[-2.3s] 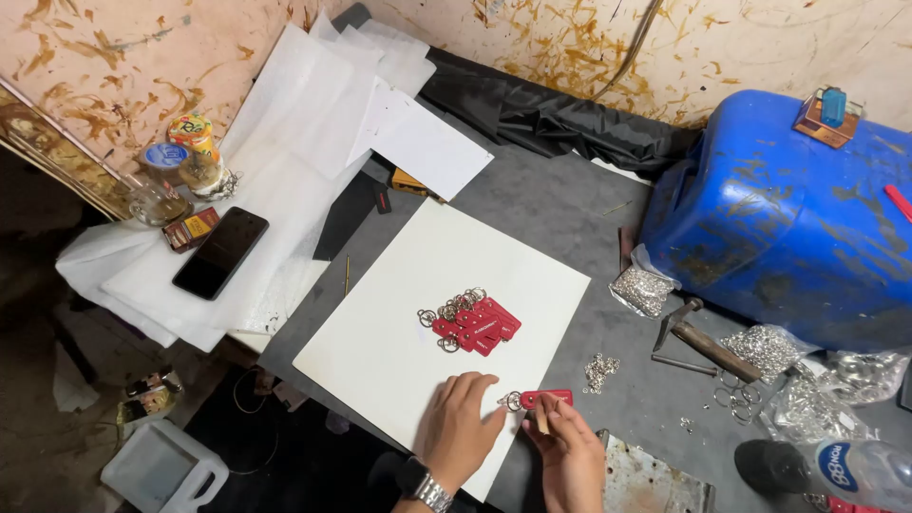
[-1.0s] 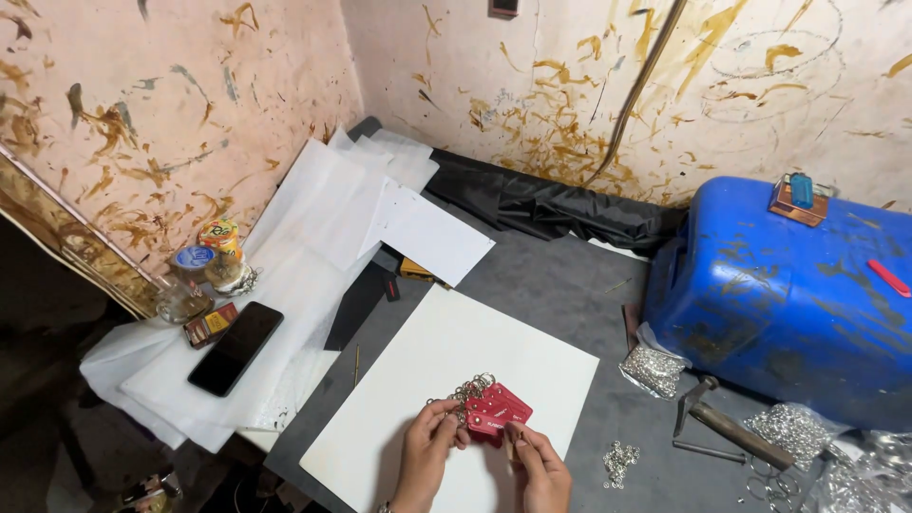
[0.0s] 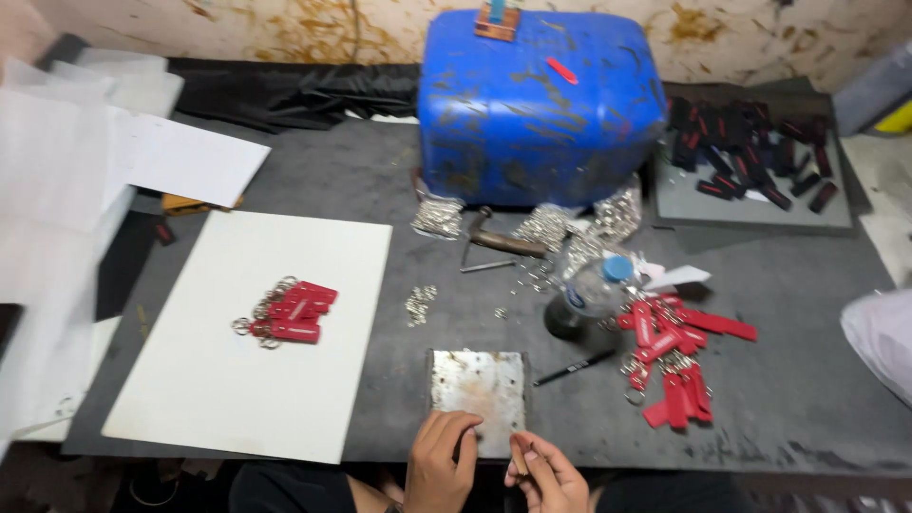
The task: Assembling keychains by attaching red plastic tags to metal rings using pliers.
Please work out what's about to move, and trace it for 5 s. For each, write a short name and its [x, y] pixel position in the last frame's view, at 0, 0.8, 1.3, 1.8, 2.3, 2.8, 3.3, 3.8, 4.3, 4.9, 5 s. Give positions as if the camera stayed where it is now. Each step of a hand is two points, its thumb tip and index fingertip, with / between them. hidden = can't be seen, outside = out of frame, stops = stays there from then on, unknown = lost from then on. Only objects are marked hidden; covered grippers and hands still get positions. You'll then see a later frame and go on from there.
red keychain tag with metal ring: hidden [666, 393] [498, 419] [497, 416] [466, 416] [460, 413] [458, 416] [457, 415] [457, 414] [450, 423] [452, 422]
small tan rubbing block: [519, 459] [726, 485] [588, 452] [533, 435] [481, 412] hidden hidden hidden hidden hidden hidden
left hand: [466, 426]/[480, 423] [659, 411]/[658, 398] [474, 431]/[476, 409] [490, 427]/[486, 412] [457, 436]/[448, 420] [448, 436]/[441, 428] stops
right hand: [527, 450]/[519, 435] [733, 492]/[718, 478] [599, 457]/[583, 440] [539, 437]/[532, 422] [499, 420]/[482, 407] [459, 435]/[454, 415] [464, 421]/[462, 406] [470, 425]/[463, 412] [468, 430]/[462, 415] [465, 415]/[461, 402] [471, 407]/[464, 398]

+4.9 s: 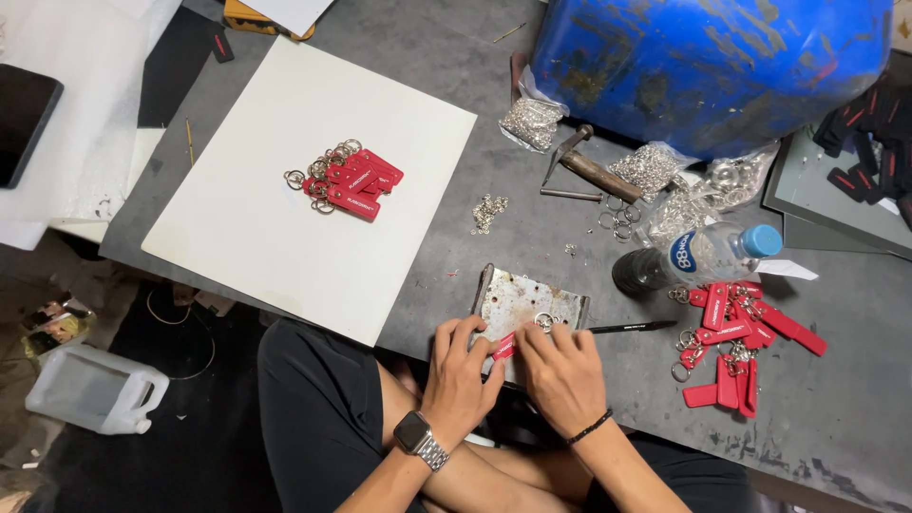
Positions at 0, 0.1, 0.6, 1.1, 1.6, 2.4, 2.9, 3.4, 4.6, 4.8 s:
red keychain tag with metal ring: [506, 345] [507, 344] [516, 344] [526, 341] [509, 360] [543, 374] [537, 348] [536, 346] [531, 344] [523, 348]
small tan rubbing block: hidden hidden [544, 335] [530, 355] [514, 378] [584, 393] [548, 362] hidden hidden hidden
left hand: [498, 357]/[491, 353] [496, 357]/[491, 350] [497, 360]/[499, 343] [492, 363]/[491, 350] [467, 346]/[484, 344] [527, 372]/[524, 348] [522, 363]/[514, 342] [509, 358]/[505, 351] stops
right hand: [526, 342]/[524, 328] [533, 336]/[527, 325] [559, 341]/[546, 327] [519, 356]/[516, 338] [529, 392]/[512, 375] [595, 406]/[583, 388] [560, 370]/[549, 355] [540, 364]/[535, 345] [530, 358]/[523, 339] [543, 345]/[549, 333]

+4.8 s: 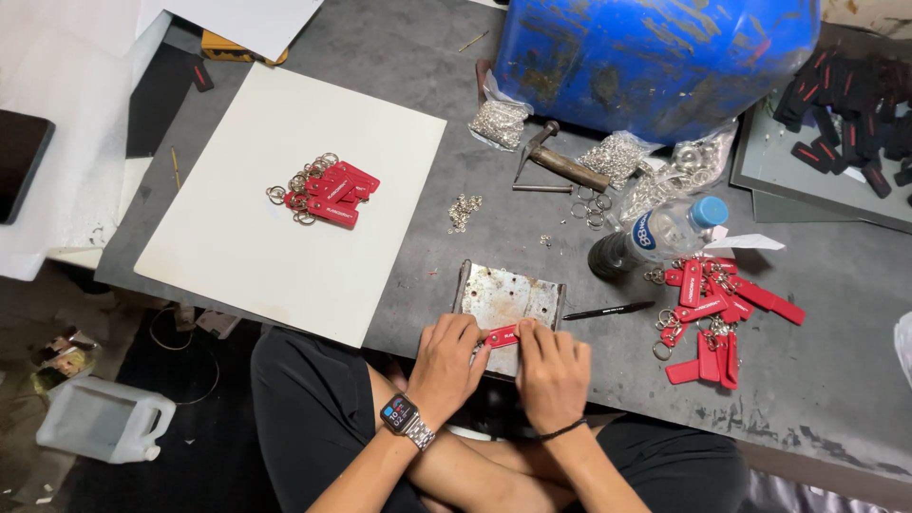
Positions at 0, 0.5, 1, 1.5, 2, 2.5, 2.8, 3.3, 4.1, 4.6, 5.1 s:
red keychain tag with metal ring: [503, 336] [511, 333] [502, 335] [513, 326] [508, 329] [502, 332] [501, 333] [504, 325] [509, 324] [509, 319] [497, 326]
right hand: [519, 331]/[525, 320] [501, 358]/[503, 333] [530, 339]/[527, 319] [493, 344]/[487, 326] [502, 349]/[498, 327] [526, 330]/[527, 316] [531, 337]/[523, 316] [555, 324]/[545, 310] [532, 329]/[530, 313] [502, 335]/[498, 316] [517, 321]/[508, 305]

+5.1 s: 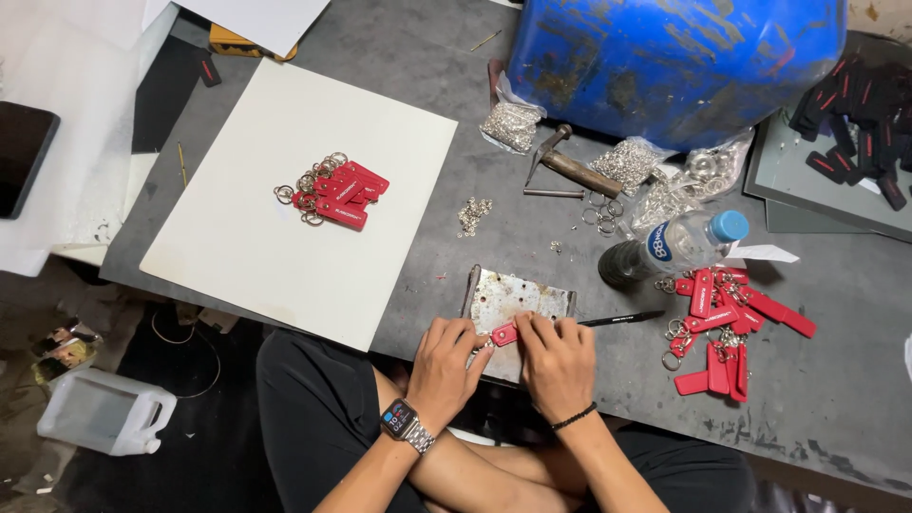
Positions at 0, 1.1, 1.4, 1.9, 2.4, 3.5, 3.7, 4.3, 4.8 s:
red keychain tag with metal ring: [506, 333] [518, 328] [517, 329] [517, 330] [520, 334] [510, 350] [516, 363] [518, 395] [529, 392]
small tan rubbing block: hidden hidden hidden [543, 319] [585, 370] [552, 388] [553, 392] [551, 388] [549, 385]
left hand: [489, 349]/[481, 343] [489, 349]/[481, 345] [489, 350]/[482, 344] [488, 350]/[482, 343] [497, 348]/[489, 339] [510, 346]/[507, 382] [510, 354]/[513, 388] [519, 376]/[510, 416] [522, 391]/[523, 411]
right hand: [526, 329]/[518, 312] [505, 350]/[504, 330] [519, 345]/[515, 325] [553, 329]/[546, 314] [591, 370]/[586, 359] [562, 389]/[559, 365] [563, 400]/[552, 378] stops

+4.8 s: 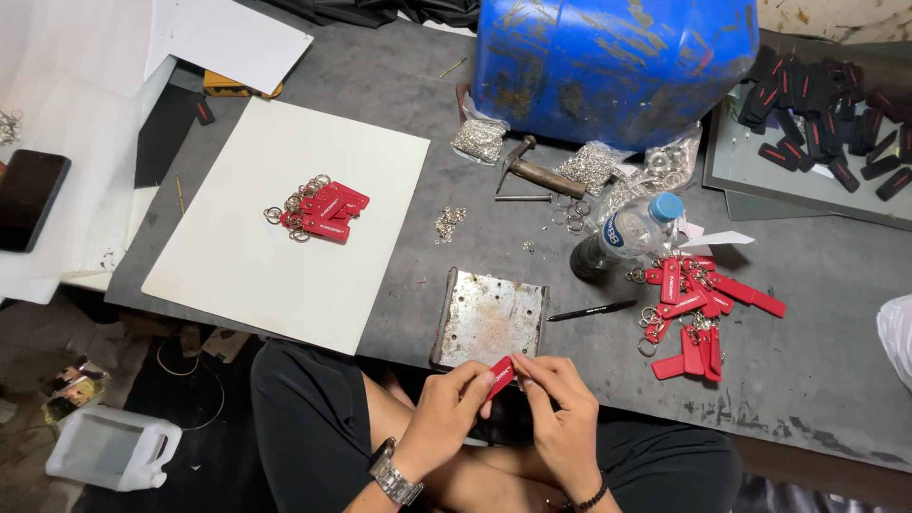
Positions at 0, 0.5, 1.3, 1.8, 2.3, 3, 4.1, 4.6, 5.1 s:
red keychain tag with metal ring: [499, 376] [491, 363] [501, 365] [492, 371] [497, 386] [487, 379] [477, 420] [468, 394] [472, 375]
small tan rubbing block: [516, 366] [528, 380] hidden hidden [528, 368] [511, 404] hidden hidden hidden
left hand: [492, 375]/[495, 395] [477, 368]/[487, 379] [480, 382]/[490, 375] [484, 381]/[485, 373] [481, 384]/[480, 393] [480, 365]/[460, 332] [485, 396]/[499, 370] [475, 377]/[479, 356] [478, 371]/[498, 359]
right hand: [531, 378]/[514, 358] [541, 387]/[525, 366] [492, 401]/[483, 375] [534, 366]/[519, 348] [539, 370]/[526, 354] [511, 394]/[502, 373] [492, 399]/[485, 368] [533, 372]/[515, 355] [529, 375]/[517, 356]

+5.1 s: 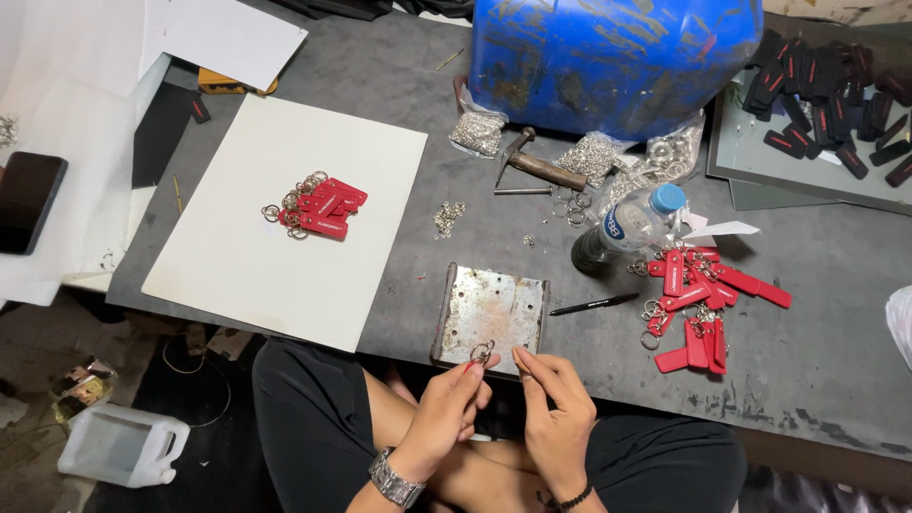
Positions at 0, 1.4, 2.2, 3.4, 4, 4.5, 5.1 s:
red keychain tag with metal ring: [472, 370] [479, 399] [485, 385] [409, 348] [356, 322] [296, 206] [306, 204]
small tan rubbing block: hidden hidden hidden [451, 376] [399, 316] [340, 213] [427, 325]
left hand: [478, 367]/[499, 354] [486, 376]/[510, 368] [487, 380]/[507, 384] [407, 334]/[415, 319] [345, 346]/[346, 338] [290, 221]/[289, 200] [380, 298]/[391, 287]
right hand: [529, 371]/[516, 351] [514, 390]/[496, 362] [498, 372]/[490, 348] [461, 376]/[454, 358] [404, 315]/[403, 297] [346, 220]/[336, 200] [436, 323]/[426, 312]

